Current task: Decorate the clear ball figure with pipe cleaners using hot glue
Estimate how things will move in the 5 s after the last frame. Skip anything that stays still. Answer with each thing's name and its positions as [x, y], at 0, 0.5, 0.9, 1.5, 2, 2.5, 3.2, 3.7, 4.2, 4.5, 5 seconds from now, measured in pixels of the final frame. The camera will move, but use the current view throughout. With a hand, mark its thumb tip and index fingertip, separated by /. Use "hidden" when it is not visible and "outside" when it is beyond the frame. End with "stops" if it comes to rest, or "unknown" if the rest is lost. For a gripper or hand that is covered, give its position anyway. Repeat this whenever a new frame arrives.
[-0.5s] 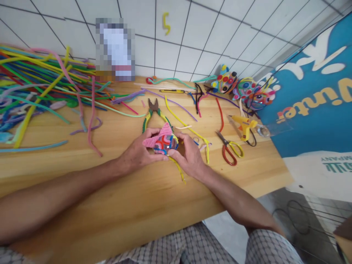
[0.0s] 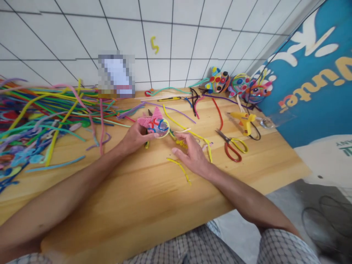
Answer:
left hand: [162, 136]/[157, 125] [160, 136]/[153, 122] [160, 137]/[154, 123] [159, 137]/[154, 125] [159, 136]/[154, 126] [158, 136]/[154, 126] [159, 136]/[154, 125] [160, 137]/[153, 125] [142, 123]/[134, 117] [196, 152]/[192, 151] [191, 139]/[182, 142]
right hand: [172, 149]/[175, 137] [165, 137]/[170, 132] [172, 118]/[172, 123] [166, 128]/[165, 129] [180, 117]/[181, 117] [176, 129]/[171, 125] [181, 125]/[184, 127] [198, 121]/[198, 120] [199, 133]/[196, 132] [189, 140]/[188, 140] [200, 134]/[199, 124]

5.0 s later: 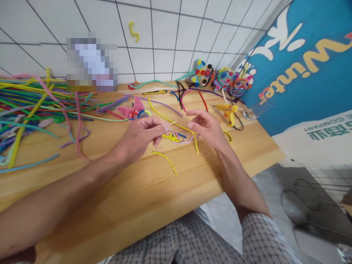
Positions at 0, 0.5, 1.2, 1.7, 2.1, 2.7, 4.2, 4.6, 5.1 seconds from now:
yellow hot glue gun: [229, 111] [229, 111] [229, 111] [229, 111] [229, 111] [229, 111] [229, 110] [226, 111] [216, 110]
left hand: [174, 128]/[166, 132] [179, 121]/[169, 130] [182, 139]/[185, 146] [182, 146]/[189, 141] [183, 150]/[186, 146] [183, 147]/[187, 146] [195, 113]/[191, 114] [193, 104]/[190, 114] [181, 147]/[184, 147]
right hand: [185, 125]/[184, 115] [186, 118]/[185, 123] [191, 119]/[189, 121] [199, 103]/[200, 110] [214, 110]/[215, 119] [197, 121]/[194, 112] [228, 115]/[233, 124] [226, 119]/[232, 118] [219, 119]/[219, 117]

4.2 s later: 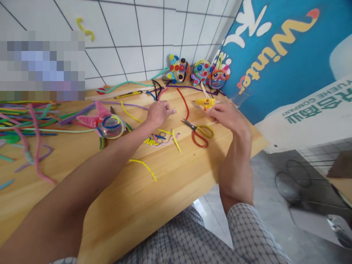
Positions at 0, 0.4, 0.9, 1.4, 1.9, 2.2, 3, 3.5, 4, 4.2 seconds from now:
yellow hot glue gun: [206, 104] [206, 105] [194, 106] [189, 112] [191, 111] [189, 112] [189, 112] [186, 105] [188, 108] [186, 109]
left hand: [173, 111]/[169, 113] [169, 102]/[166, 113] [158, 150]/[162, 150] [153, 153]/[155, 155] [154, 155]/[156, 157] stops
right hand: [205, 109]/[211, 118] [207, 113]/[213, 112] [197, 114]/[198, 113] [188, 119]/[192, 118] [189, 119]/[193, 117] [187, 119]/[192, 118] [189, 119]/[194, 119] [187, 114]/[193, 115] [191, 116]/[196, 116] [189, 117]/[196, 117]

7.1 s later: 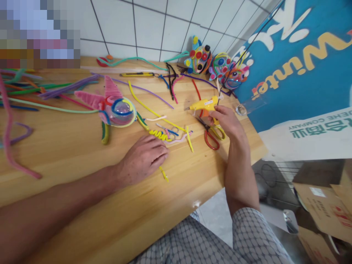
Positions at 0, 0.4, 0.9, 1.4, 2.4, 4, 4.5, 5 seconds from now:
yellow hot glue gun: [206, 105] [208, 104] [208, 99] [221, 97] [221, 100] [221, 100] [221, 101] [220, 98]
right hand: [209, 114]/[210, 118] [211, 113]/[213, 117] [208, 109]/[211, 112] [218, 103]/[219, 103] [157, 120]/[156, 120] [217, 115]/[227, 111] [216, 112]/[223, 110] [214, 104]/[218, 109]

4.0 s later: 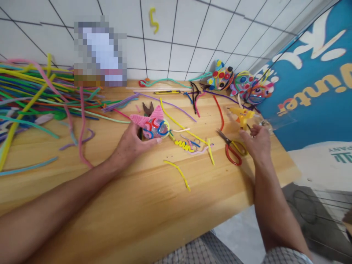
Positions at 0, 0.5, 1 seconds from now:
right hand: [238, 130]/[249, 126] [237, 127]/[244, 124] [235, 119]/[240, 123]

